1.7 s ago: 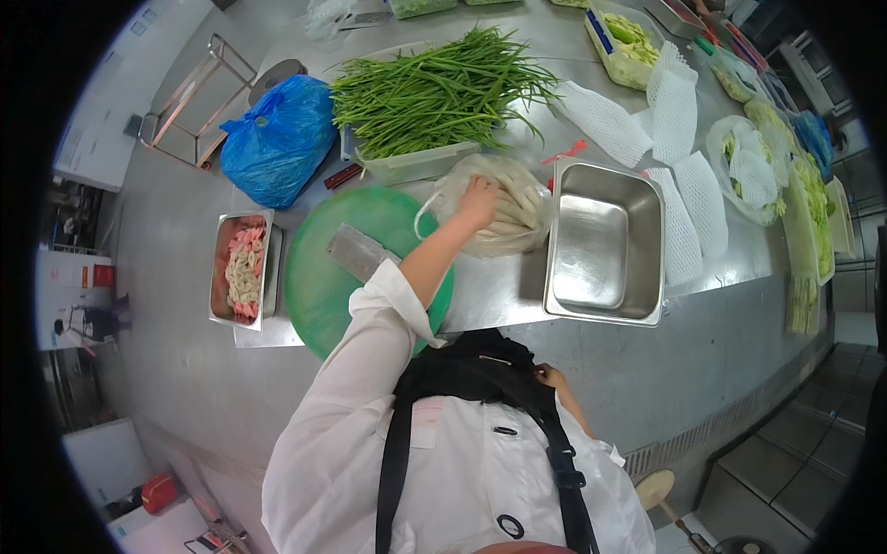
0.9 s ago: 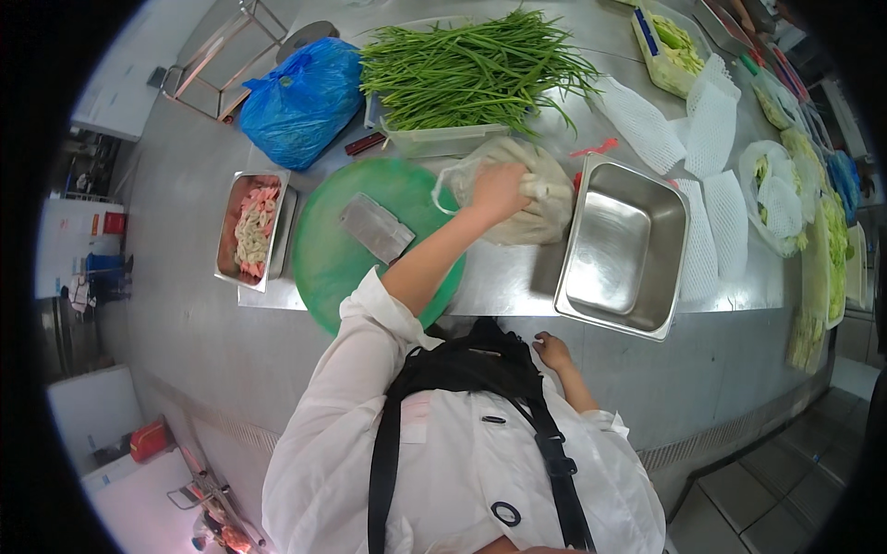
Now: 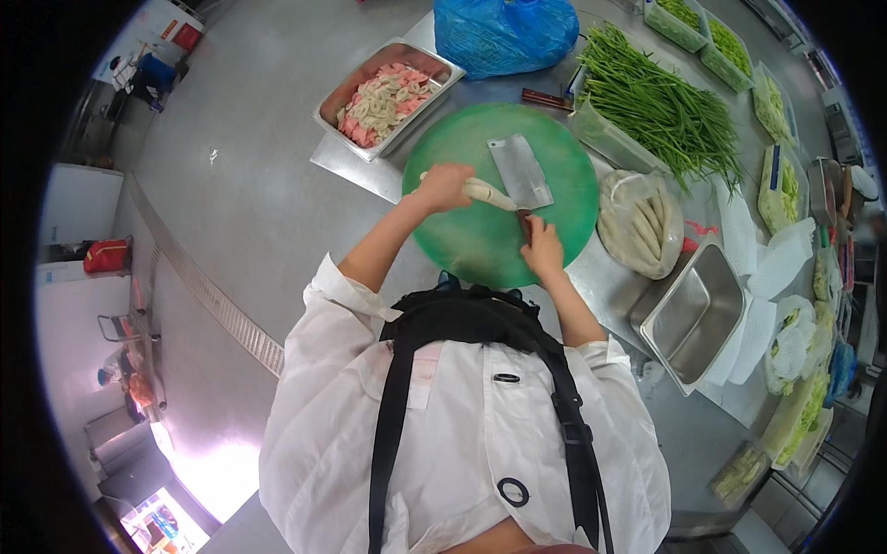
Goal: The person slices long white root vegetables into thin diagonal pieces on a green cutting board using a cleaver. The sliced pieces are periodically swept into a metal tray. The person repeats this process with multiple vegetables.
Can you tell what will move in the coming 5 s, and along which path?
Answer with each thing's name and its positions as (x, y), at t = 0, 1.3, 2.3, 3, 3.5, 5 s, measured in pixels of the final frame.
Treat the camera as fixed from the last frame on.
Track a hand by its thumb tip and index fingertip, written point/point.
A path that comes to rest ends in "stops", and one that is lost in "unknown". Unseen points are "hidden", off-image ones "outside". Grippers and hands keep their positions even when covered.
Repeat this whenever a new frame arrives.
cleaver with wooden handle: (523, 177) (536, 242) (523, 238) (518, 214) (513, 208) (504, 224)
left hand: (464, 198)/(468, 182) (504, 236)/(510, 229) (504, 236)/(510, 227) (498, 234)/(505, 224) (496, 230)/(503, 221) (485, 225)/(492, 216)
right hand: (526, 242)/(534, 217) (555, 285)/(563, 272) (536, 284)/(548, 280) (527, 260)/(540, 256) (524, 255)/(536, 251) (517, 273)/(531, 266)

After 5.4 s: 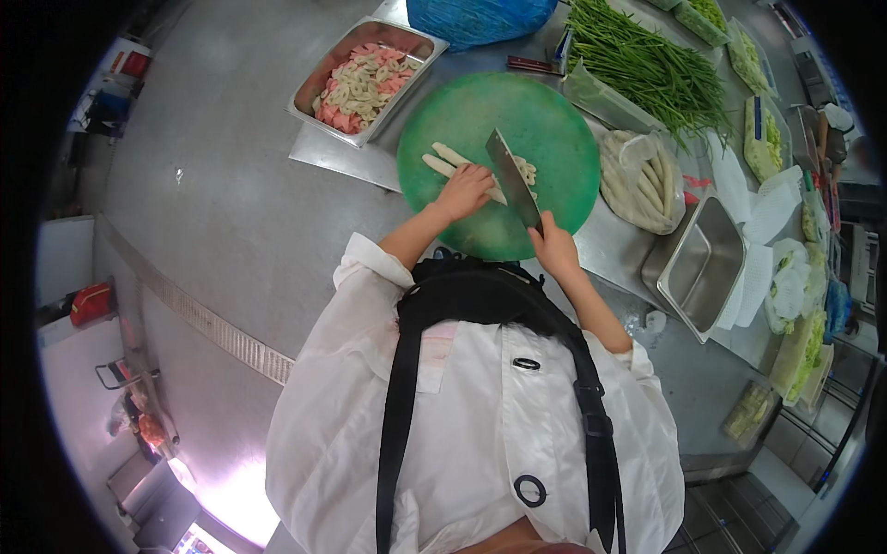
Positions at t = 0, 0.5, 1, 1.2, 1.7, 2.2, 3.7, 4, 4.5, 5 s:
cleaver with wooden handle: (516, 181) (506, 170) (505, 164) (507, 184) (504, 165) (489, 159) (492, 184) (476, 158) (500, 178) (507, 198)
pair of long white vegetables: (463, 172) (461, 170) (460, 169) (459, 169) (457, 168) (455, 168) (447, 166) (445, 163) (457, 174) (460, 184)
left hand: (485, 196)/(490, 186) (480, 193)/(486, 181) (479, 190)/(486, 180) (476, 191)/(483, 180) (472, 187)/(479, 177) (469, 188)/(477, 178) (460, 182)/(465, 173) (458, 179)/(465, 170) (457, 185)/(468, 176) (467, 194)/(475, 186)
right hand: (530, 231)/(542, 224) (515, 215)/(527, 207) (512, 208)/(525, 202) (521, 232)/(534, 224) (510, 212)/(523, 207) (498, 203)/(510, 195) (506, 228)/(518, 218) (489, 204)/(499, 193) (515, 221)/(526, 214) (527, 243)/(538, 234)

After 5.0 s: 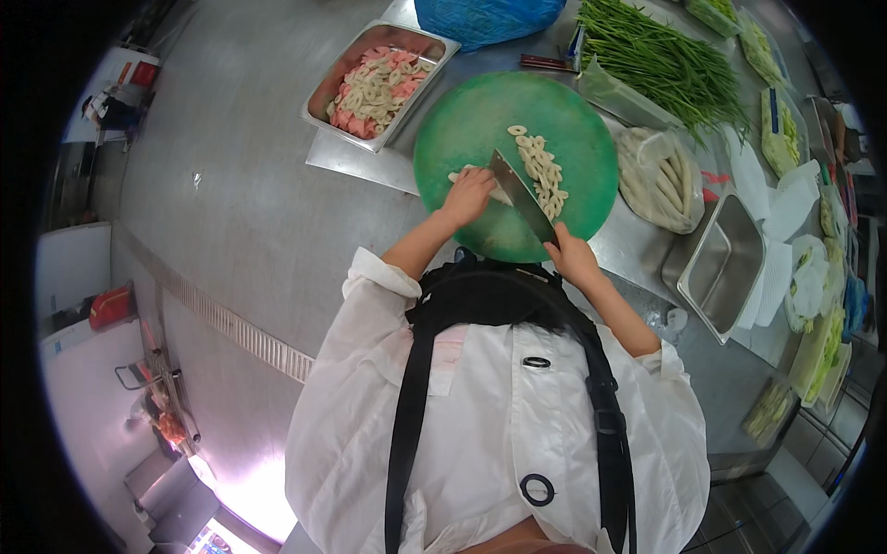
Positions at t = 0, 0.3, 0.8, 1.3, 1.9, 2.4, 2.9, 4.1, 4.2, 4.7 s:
cleaver with wooden handle: (524, 198) (505, 164) (498, 171) (508, 189) (500, 184) (503, 184) (484, 160) (520, 162) (521, 162) (512, 198)
left hand: (485, 195)/(492, 187) (484, 190)/(490, 183) (484, 191)/(489, 185) (479, 194)/(484, 184) (477, 195)/(482, 182) (472, 191)/(478, 179) (472, 188)/(478, 178) (485, 177)/(486, 171) (481, 177)/(482, 170) (473, 188)/(477, 183)
right hand: (545, 244)/(556, 234) (519, 211)/(531, 202) (516, 215)/(527, 207) (531, 235)/(541, 224) (523, 229)/(534, 219) (526, 227)/(537, 217) (505, 203)/(517, 193) (528, 209)/(539, 201) (532, 210)/(542, 202) (542, 239)/(552, 228)

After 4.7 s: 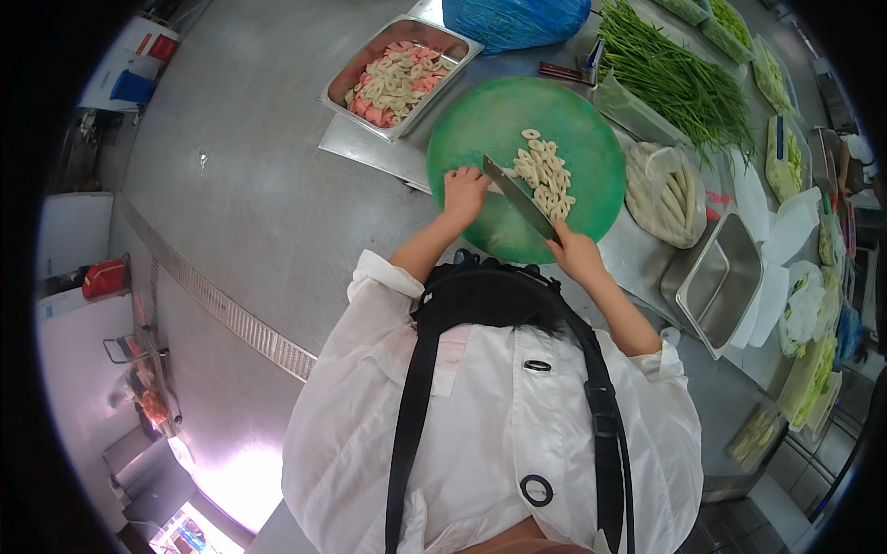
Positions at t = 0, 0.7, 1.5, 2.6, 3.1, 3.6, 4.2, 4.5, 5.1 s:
cleaver with wooden handle: (521, 199) (507, 192) (492, 167) (481, 168) (475, 166) (474, 176) (473, 181) (502, 173) (571, 196)
left hand: (483, 187)/(487, 183) (481, 188)/(484, 183) (471, 184)/(472, 180) (467, 182)/(468, 179) (463, 181)/(464, 178) (459, 182)/(459, 180) (454, 180)/(454, 179) (454, 177)/(453, 174) (553, 182)/(533, 153)
right hand: (547, 243)/(558, 233) (532, 231)/(541, 221) (512, 211)/(523, 203) (503, 210)/(512, 201) (499, 209)/(508, 199) (501, 216)/(510, 205) (499, 218)/(509, 207) (520, 214)/(532, 209) (555, 237)/(562, 240)

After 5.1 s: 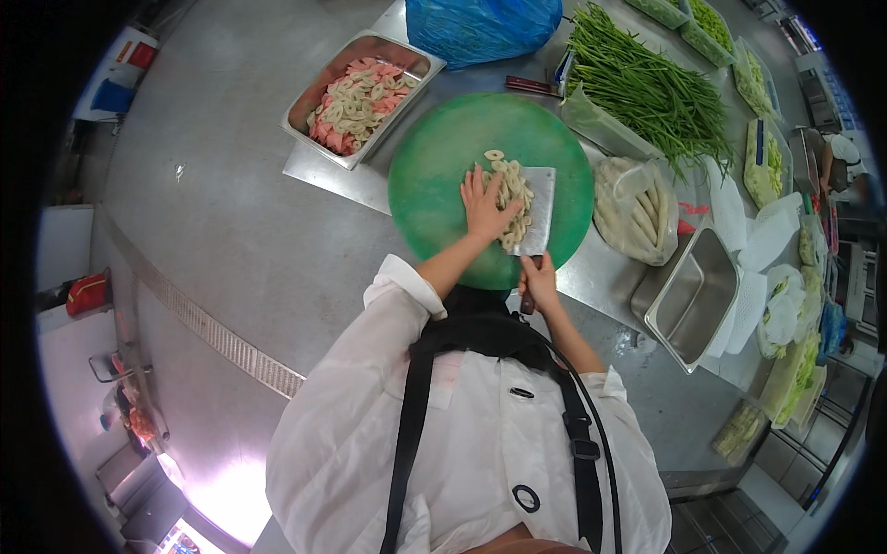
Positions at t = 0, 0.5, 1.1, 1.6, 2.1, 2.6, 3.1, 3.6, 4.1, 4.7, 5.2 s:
cleaver with wooden handle: (538, 215) (489, 180) (403, 98) (551, 178) (518, 184) (526, 185) (526, 185) (526, 185) (526, 185) (528, 184) (552, 213)
pile of white vegetable slices: (513, 199) (480, 157) (356, 100) stops
pair of long white vegetables: hidden hidden hidden hidden hidden hidden (635, 207) (652, 211) (485, 207) (472, 206) (465, 206)
left hand: (518, 202)/(497, 173) (491, 166)/(470, 140) (368, 94)/(359, 88) (495, 155)/(494, 139) (437, 140)/(435, 130) (360, 134)/(346, 124) (384, 189)/(380, 183) (482, 188)/(481, 179) (476, 196)/(474, 192) (469, 214)/(483, 196) (466, 207)/(476, 196)
right hand: (522, 257)/(529, 260) (479, 222)/(487, 221) (424, 145)/(438, 137) (550, 227)/(559, 223) (526, 235)/(536, 218) (632, 208)/(638, 200) (625, 220)/(634, 211) (626, 233)/(628, 215) (491, 223)/(499, 199) (542, 238)/(550, 213) (561, 256)/(563, 245)

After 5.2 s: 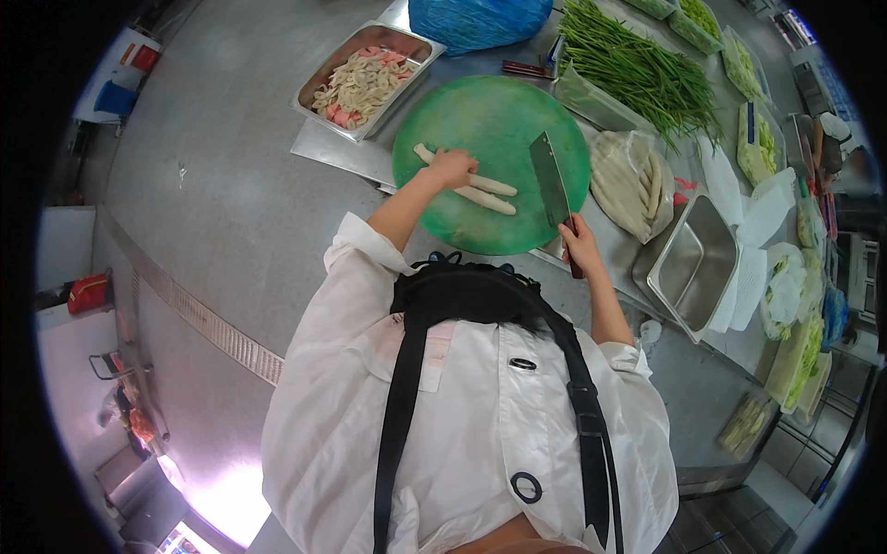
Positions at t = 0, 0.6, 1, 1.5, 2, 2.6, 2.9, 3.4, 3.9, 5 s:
cleaver with wooden handle: (550, 184) (535, 197) (541, 202) (527, 185) (519, 182) (517, 186) (506, 184) (509, 190) (510, 195) (501, 193)
left hand: (467, 182)/(477, 173) (491, 202)/(503, 193) (497, 202)/(503, 195) (498, 200)/(503, 194) (495, 202)/(500, 193) (489, 204)/(495, 192) (489, 204)/(495, 193) (484, 203)/(492, 191) (481, 204)/(488, 191) (474, 201)/(478, 189)
right hand: (561, 226)/(562, 217) (555, 240)/(562, 224) (569, 243)/(575, 229) (551, 226)/(560, 218) (542, 223)/(552, 216) (542, 228)/(552, 220) (530, 224)/(541, 218) (532, 229)/(542, 221) (532, 235)/(544, 228) (521, 233)/(533, 226)

